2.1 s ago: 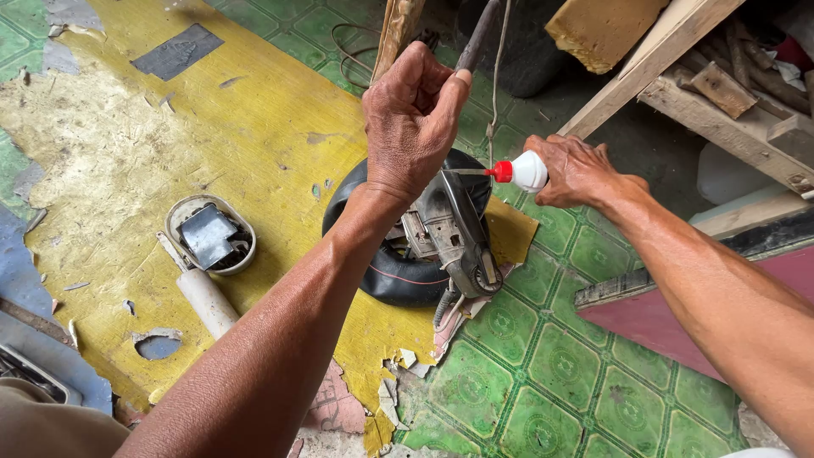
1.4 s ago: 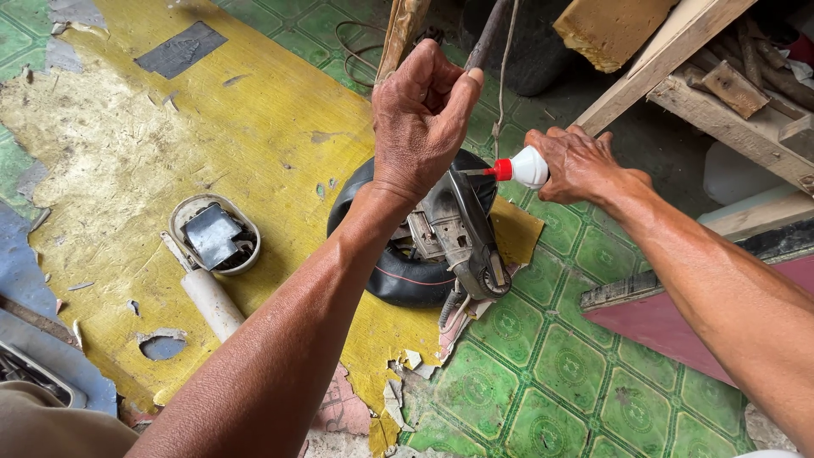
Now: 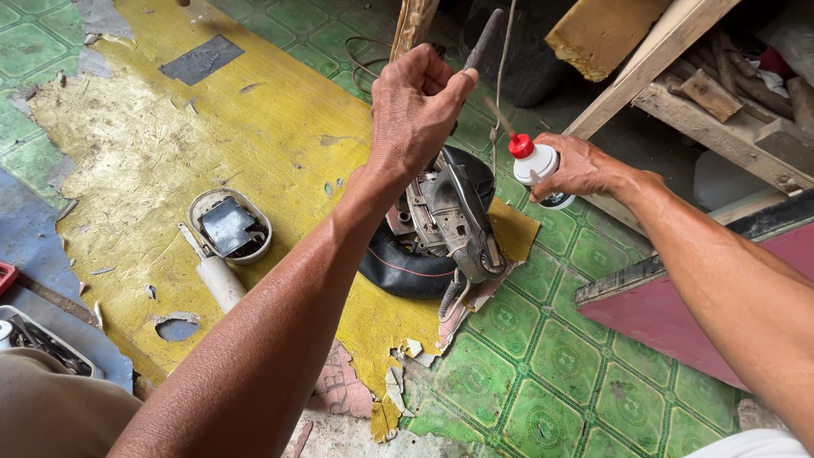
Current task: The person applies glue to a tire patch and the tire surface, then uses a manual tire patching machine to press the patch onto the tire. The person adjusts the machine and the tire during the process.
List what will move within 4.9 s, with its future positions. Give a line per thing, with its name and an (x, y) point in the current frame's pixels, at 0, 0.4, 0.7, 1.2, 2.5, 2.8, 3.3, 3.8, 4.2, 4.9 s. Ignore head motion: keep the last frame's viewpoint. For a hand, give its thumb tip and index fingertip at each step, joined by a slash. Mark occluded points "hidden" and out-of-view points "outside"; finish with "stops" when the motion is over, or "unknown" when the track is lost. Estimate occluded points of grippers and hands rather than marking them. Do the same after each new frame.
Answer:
white squeeze bottle with red cap and long nozzle: (542, 172) (565, 169) (560, 203) (540, 211) stops
left hand: (470, 73)/(451, 90) (472, 74)/(452, 93) (469, 77)/(454, 94) (469, 79)/(452, 97) (469, 79)/(450, 104) (468, 80)/(449, 103) (470, 80)/(448, 105) (470, 82)/(447, 106) (465, 75)/(446, 100) (461, 76)/(439, 102)
right hand: (534, 204)/(528, 158) (548, 189)/(564, 157) (547, 211)/(564, 190) (537, 208)/(554, 192) (535, 236)/(541, 236) stops

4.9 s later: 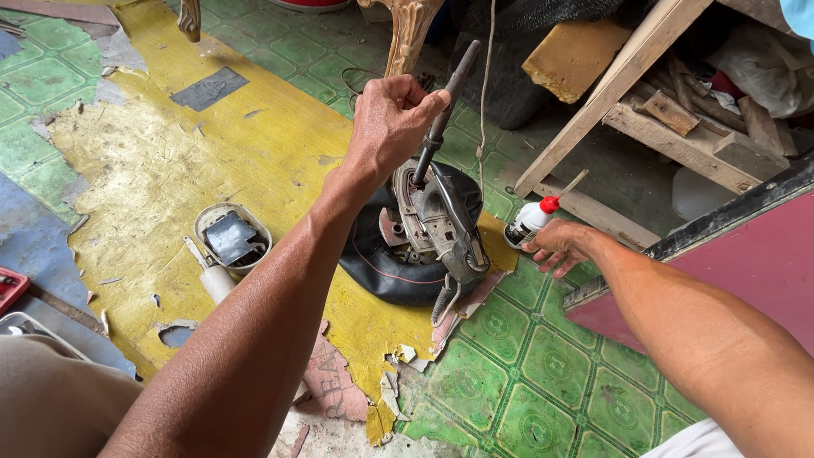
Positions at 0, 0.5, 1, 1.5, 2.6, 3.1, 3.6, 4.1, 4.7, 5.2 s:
left hand: (444, 96)/(426, 119) (445, 95)/(423, 123) (444, 96)/(425, 122) (444, 95)/(425, 123) (447, 95)/(426, 124) (445, 95)/(425, 125) (446, 94)/(422, 126) (444, 95)/(422, 127) (444, 97)/(428, 132) (446, 96)/(419, 137)
right hand: (521, 248)/(529, 249) (521, 247)/(529, 248) (521, 247)/(528, 248) (521, 248)/(528, 248) (520, 250)/(527, 250) (520, 249)/(525, 249) (522, 251)/(530, 249) (519, 242)/(541, 229) (513, 235)/(540, 215) (514, 232)/(542, 212)

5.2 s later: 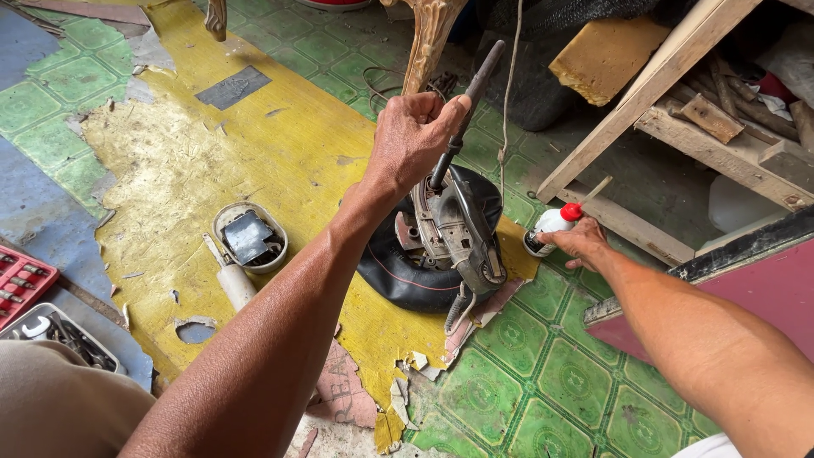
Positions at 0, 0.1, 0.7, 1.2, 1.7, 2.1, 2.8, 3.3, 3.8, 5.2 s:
white squeeze bottle with red cap and long nozzle: (549, 230) (550, 229) (541, 181) (541, 185) (543, 195) (537, 191) (537, 189) (539, 193) (555, 206) (562, 230)
left hand: (466, 100)/(437, 142) (466, 101)/(438, 142) (464, 99)/(435, 138) (466, 102)/(442, 133) (467, 100)/(448, 121) (469, 101)/(450, 122) (470, 100)/(453, 121) (470, 99)/(455, 119) (469, 101)/(453, 120) (467, 102)/(447, 124)
right hand: (534, 239)/(565, 219) (534, 237)/(566, 204) (515, 189)/(536, 151) (528, 208)/(532, 165) (539, 221)/(532, 185) (538, 213)/(529, 179) (538, 209)/(528, 177) (536, 221)/(526, 184) (536, 227)/(542, 185) (544, 238)/(559, 217)

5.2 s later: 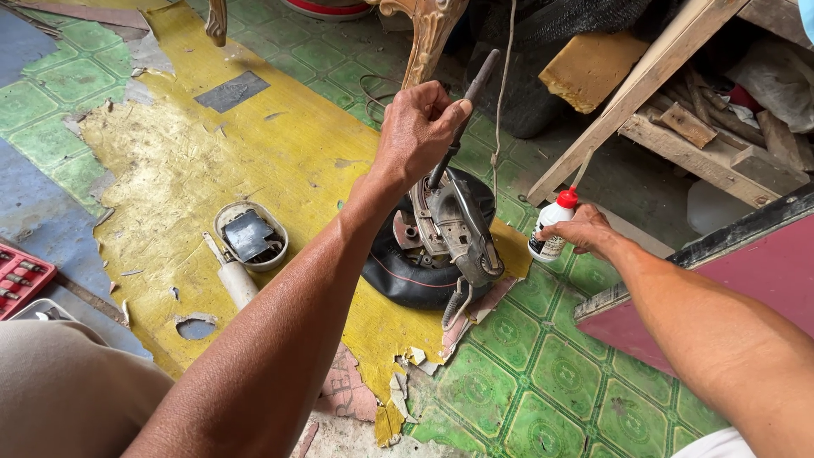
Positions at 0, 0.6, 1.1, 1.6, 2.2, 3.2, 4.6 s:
white squeeze bottle with red cap and long nozzle: (552, 230) (545, 239) (541, 247) stops
left hand: (466, 105)/(448, 125) (471, 102)/(441, 127) (472, 103)/(446, 126) (471, 103)/(440, 142) (475, 104)/(449, 132) stops
right hand: (536, 238)/(549, 218) (532, 250)/(543, 232) (532, 248)/(542, 235) (535, 252)/(547, 240) stops

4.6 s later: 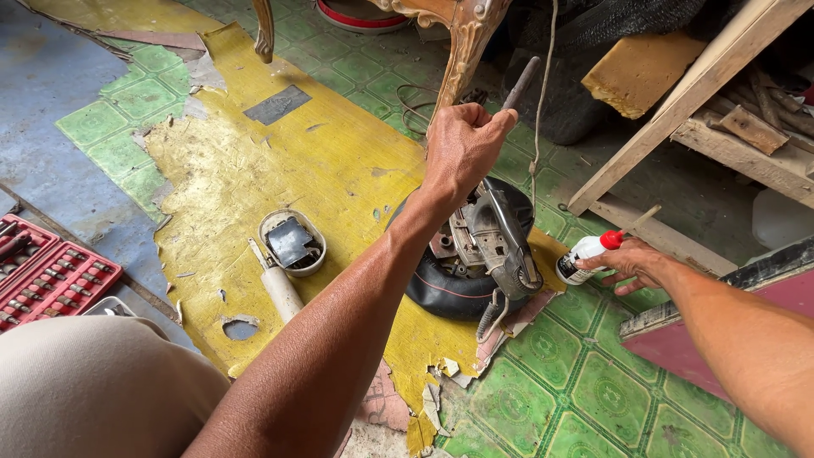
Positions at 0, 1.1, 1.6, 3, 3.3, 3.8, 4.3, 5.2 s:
white squeeze bottle with red cap and long nozzle: (584, 260) (581, 257) (582, 256) (565, 253) (580, 204) (575, 174) (573, 188) (576, 200)
right hand: (573, 267)/(583, 255) (570, 266)/(582, 250) (570, 266)/(581, 250) (550, 268)/(570, 232) (562, 207)/(582, 182) (550, 177)/(577, 151) (545, 195)/(561, 167) (548, 214)/(559, 185)

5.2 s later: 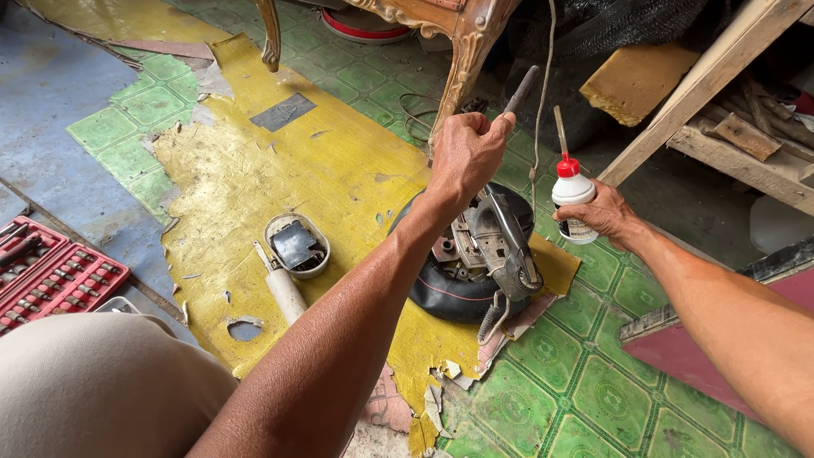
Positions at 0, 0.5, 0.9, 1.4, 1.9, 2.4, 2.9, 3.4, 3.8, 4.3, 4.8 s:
white squeeze bottle with red cap and long nozzle: (575, 205) (577, 212) (574, 221) (569, 227) stops
left hand: (510, 114)/(495, 154) (466, 125)/(476, 145) (418, 176)/(433, 199) (426, 197)/(434, 220) (428, 198)/(431, 220) (429, 198)/(431, 222) (429, 200)/(432, 223) (429, 199)/(430, 223) (429, 203)/(428, 230) stops
right hand: (548, 218)/(559, 190) (552, 227)/(558, 200) (550, 238)/(554, 205) (552, 251)/(556, 217) (552, 252)/(558, 213) (552, 252)/(558, 212) (552, 251)/(558, 213) (556, 251)/(560, 212) (556, 253)/(560, 213) stops

